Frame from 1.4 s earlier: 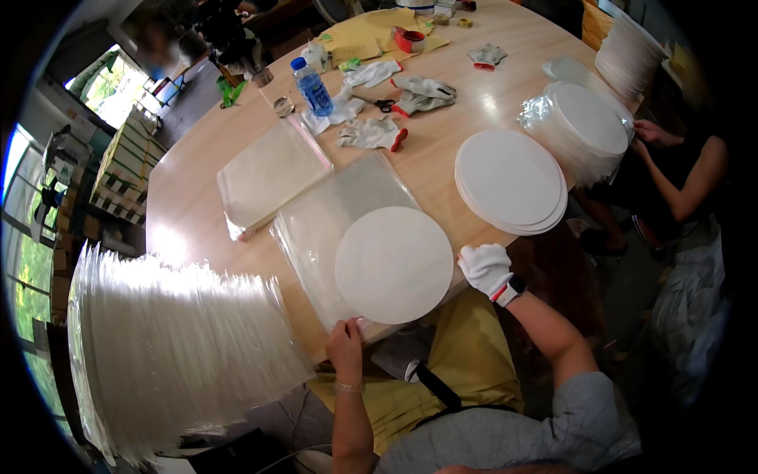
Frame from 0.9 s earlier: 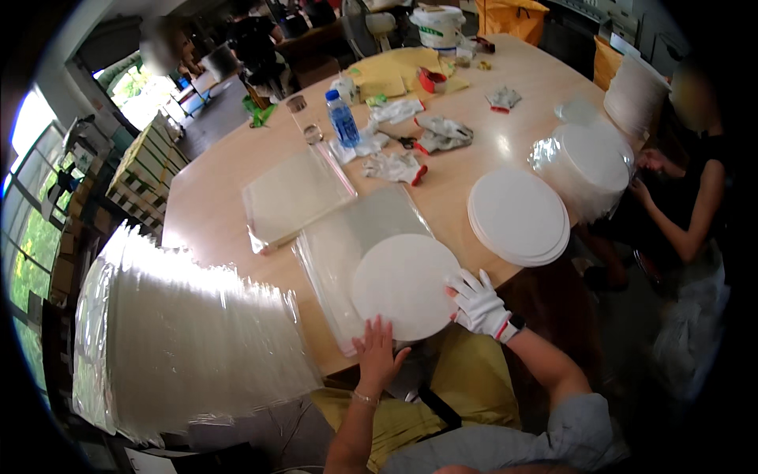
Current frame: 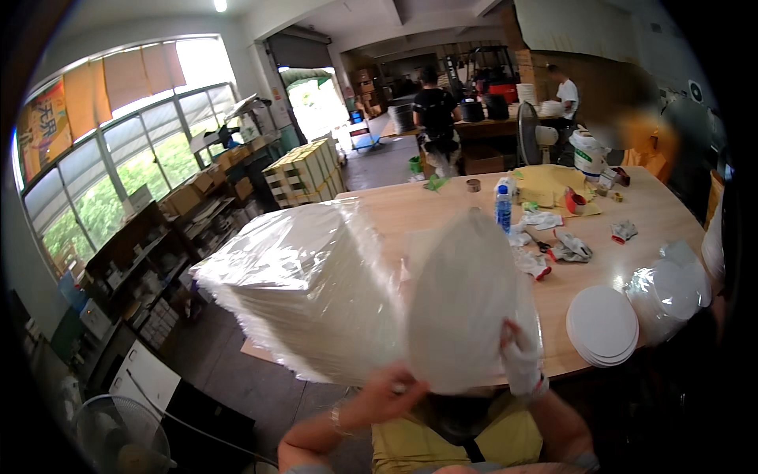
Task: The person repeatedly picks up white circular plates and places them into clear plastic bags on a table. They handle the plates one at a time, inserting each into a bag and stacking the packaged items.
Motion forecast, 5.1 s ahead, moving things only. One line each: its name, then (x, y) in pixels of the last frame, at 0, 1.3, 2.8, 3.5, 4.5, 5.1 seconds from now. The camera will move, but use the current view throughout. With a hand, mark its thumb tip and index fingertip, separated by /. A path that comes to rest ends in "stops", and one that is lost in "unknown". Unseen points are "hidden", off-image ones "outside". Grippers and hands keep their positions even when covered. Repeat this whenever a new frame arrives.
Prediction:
white round plate in clear bag: (462, 303) (291, 233) stops
white round plate: (603, 321) (603, 321) (499, 335) (503, 382) (505, 356) (510, 339)
clear plastic bag: hidden (495, 302) (495, 302) (482, 312) (496, 329) (505, 321)
left hand: (421, 383)/(412, 382) (249, 342)/(256, 332) (460, 340)/(452, 320) (463, 352)/(465, 346) (493, 405)/(496, 403) (462, 399)/(466, 403)
right hand: (504, 344)/(501, 322) (599, 360)/(602, 348) (548, 342)/(549, 339) (538, 405)/(535, 400) (515, 394)/(518, 386) (518, 394)/(514, 385)

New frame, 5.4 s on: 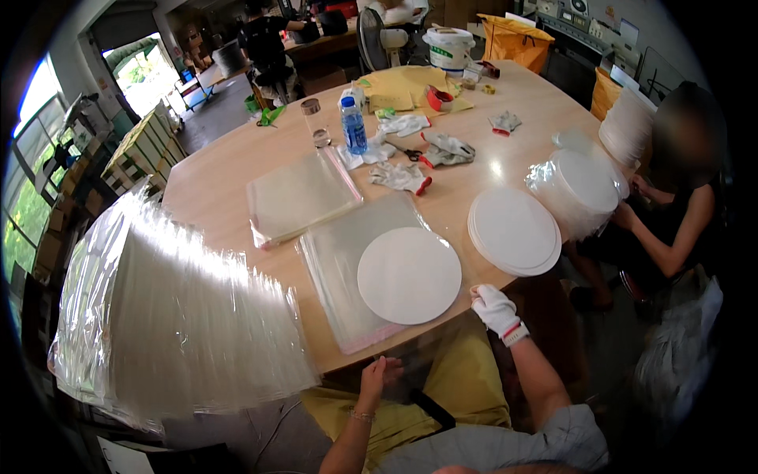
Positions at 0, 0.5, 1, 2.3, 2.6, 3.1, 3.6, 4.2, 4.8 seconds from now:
white round plate: (409, 276) (407, 277) (407, 279) (409, 293) (408, 293) (409, 294) (408, 296) (358, 274) (83, 301)
clear plastic bag: (405, 287) (403, 289) (403, 288) (400, 283) (399, 285) (396, 281) (398, 285) (366, 273) (80, 310)
left hand: (383, 357)/(395, 359) (374, 371)/(388, 369) (373, 371)/(379, 368) (363, 341)/(363, 351) (369, 340)/(363, 349) (393, 351)/(376, 332) (405, 340)/(408, 338) (348, 393)/(347, 372) unknown
right hand: (477, 295)/(476, 291) (387, 378)/(389, 373) (552, 347)/(553, 328) (478, 291)/(485, 300) (474, 290)/(480, 296) (458, 315)/(459, 303) (437, 333)/(433, 329) (421, 298)/(414, 259) (96, 276)/(128, 287)

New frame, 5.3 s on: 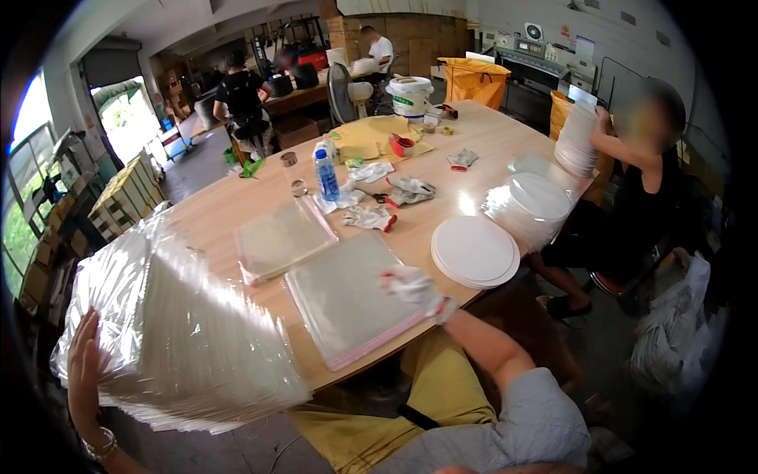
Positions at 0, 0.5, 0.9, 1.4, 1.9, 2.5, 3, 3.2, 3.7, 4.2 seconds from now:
white round plate: (475, 249) (472, 251) (470, 249) (469, 249) (414, 293) (375, 294) (420, 359) (398, 333) (391, 347) (387, 313)
left hand: (89, 340)/(93, 320) (281, 444)/(268, 437) (407, 374)/(411, 363) (429, 354)/(430, 347) (381, 321)/(380, 306) (334, 316)/(317, 300) (348, 323)/(347, 321) (333, 324)/(328, 316) (324, 325)/(334, 329) (358, 326)/(360, 319)
right hand: (383, 284)/(380, 279) (482, 292)/(479, 277) (479, 285)/(474, 270) (482, 271)/(483, 272) (460, 284)/(464, 261) (428, 282)/(423, 276) (467, 344)/(456, 341) (443, 344)/(439, 341) (445, 345)/(435, 343) (426, 332)/(424, 330)

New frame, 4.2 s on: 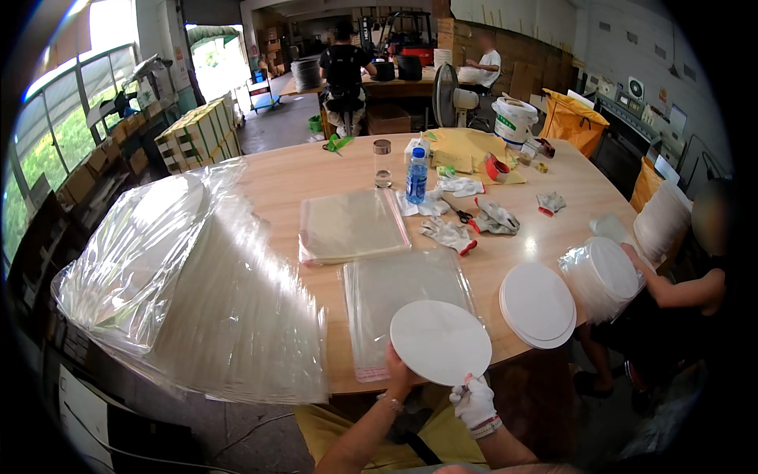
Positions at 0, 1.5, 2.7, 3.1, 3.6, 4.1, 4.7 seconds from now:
white round plate: (441, 342) (436, 355) (427, 331) (427, 332) (428, 332) (426, 333) (429, 340)
clear plastic bag: (424, 322) (433, 345) (428, 333) (430, 338) (439, 340) (456, 332) (449, 322)
left hand: (406, 344)/(409, 337) (431, 393)/(435, 389) (387, 407)/(395, 413) (379, 414)/(392, 414) (370, 412)/(388, 414) (359, 413)/(358, 401) (374, 390)/(374, 395)
right hand: (470, 374)/(469, 371) (456, 392)/(456, 387) (472, 362)/(471, 355) (392, 419)/(395, 415) (583, 410)/(590, 401) (484, 376)/(487, 375) (487, 367)/(489, 366)

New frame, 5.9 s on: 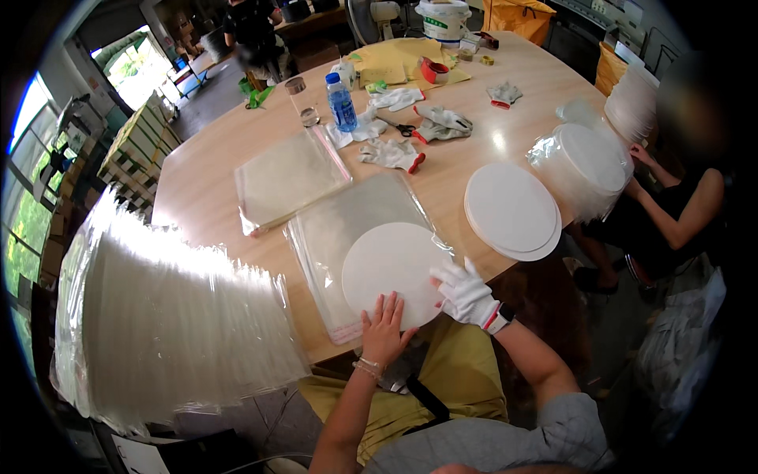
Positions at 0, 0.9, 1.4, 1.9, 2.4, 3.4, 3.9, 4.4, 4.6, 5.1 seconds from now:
white round plate: (397, 275) (389, 298) (29, 310) (64, 328) (76, 300) hidden hidden (73, 299) stops
clear plastic bag: (385, 263) (374, 280) hidden (60, 347) (69, 321) hidden hidden (71, 309) stops
white round plate: (510, 209) (510, 209) (510, 209) (510, 209) (510, 209) (512, 210) (511, 238) (412, 233) (385, 249) (378, 242)
left hand: (415, 327)/(399, 299) (382, 348)/(381, 339) (51, 385)/(40, 369) (72, 356)/(75, 322) (64, 381)/(70, 365) (311, 404)/(312, 396) (442, 301)/(450, 295) (364, 280)/(356, 258) (346, 280)/(334, 264) (338, 271)/(322, 256)
right hand: (442, 303)/(439, 282) (448, 298)/(444, 280) (100, 251)/(99, 236) (78, 268)/(96, 275) (80, 227)/(101, 212) (519, 265)/(518, 243) (510, 278)/(515, 275) (480, 245)/(481, 219) (439, 248)/(440, 225) (439, 241)/(439, 234)

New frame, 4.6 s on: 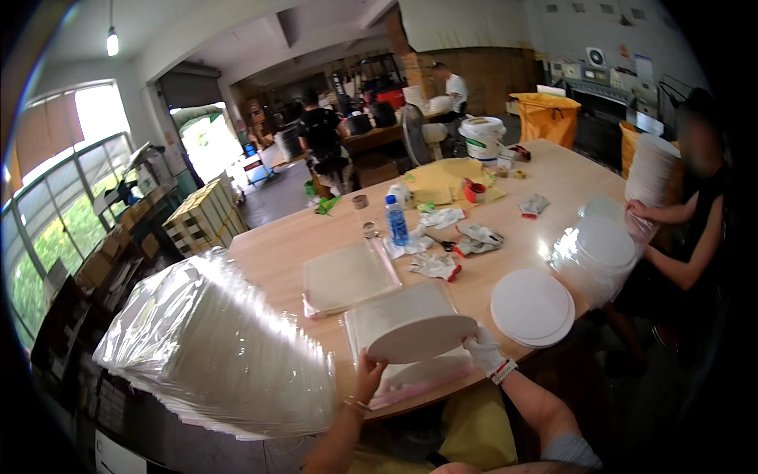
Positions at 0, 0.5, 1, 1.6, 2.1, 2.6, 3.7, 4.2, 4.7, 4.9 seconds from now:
white round plate: (422, 339) (413, 334) (483, 386) (436, 363) (440, 368) (423, 345) (424, 349) (423, 347) (428, 354) (429, 359)
clear plastic bag: (403, 318) (403, 318) (408, 343) (411, 340) (441, 361) (424, 353) stops
left hand: (387, 361)/(378, 348) (381, 354)/(369, 341) (406, 372)/(403, 368) (386, 363)/(386, 364) (444, 405)/(445, 401) (434, 415)/(433, 410) (386, 430)/(403, 431) (373, 432)/(375, 428) (390, 421)/(391, 419) (384, 417)/(386, 420)
right hand: (467, 340)/(469, 322) (467, 335)/(467, 329) (538, 390)/(529, 388) (473, 393)/(471, 389) (470, 400)/(469, 394) (450, 385)/(442, 379) (543, 368)/(544, 362) (484, 380)/(484, 376) (496, 381)/(494, 379) (497, 374)/(499, 374)

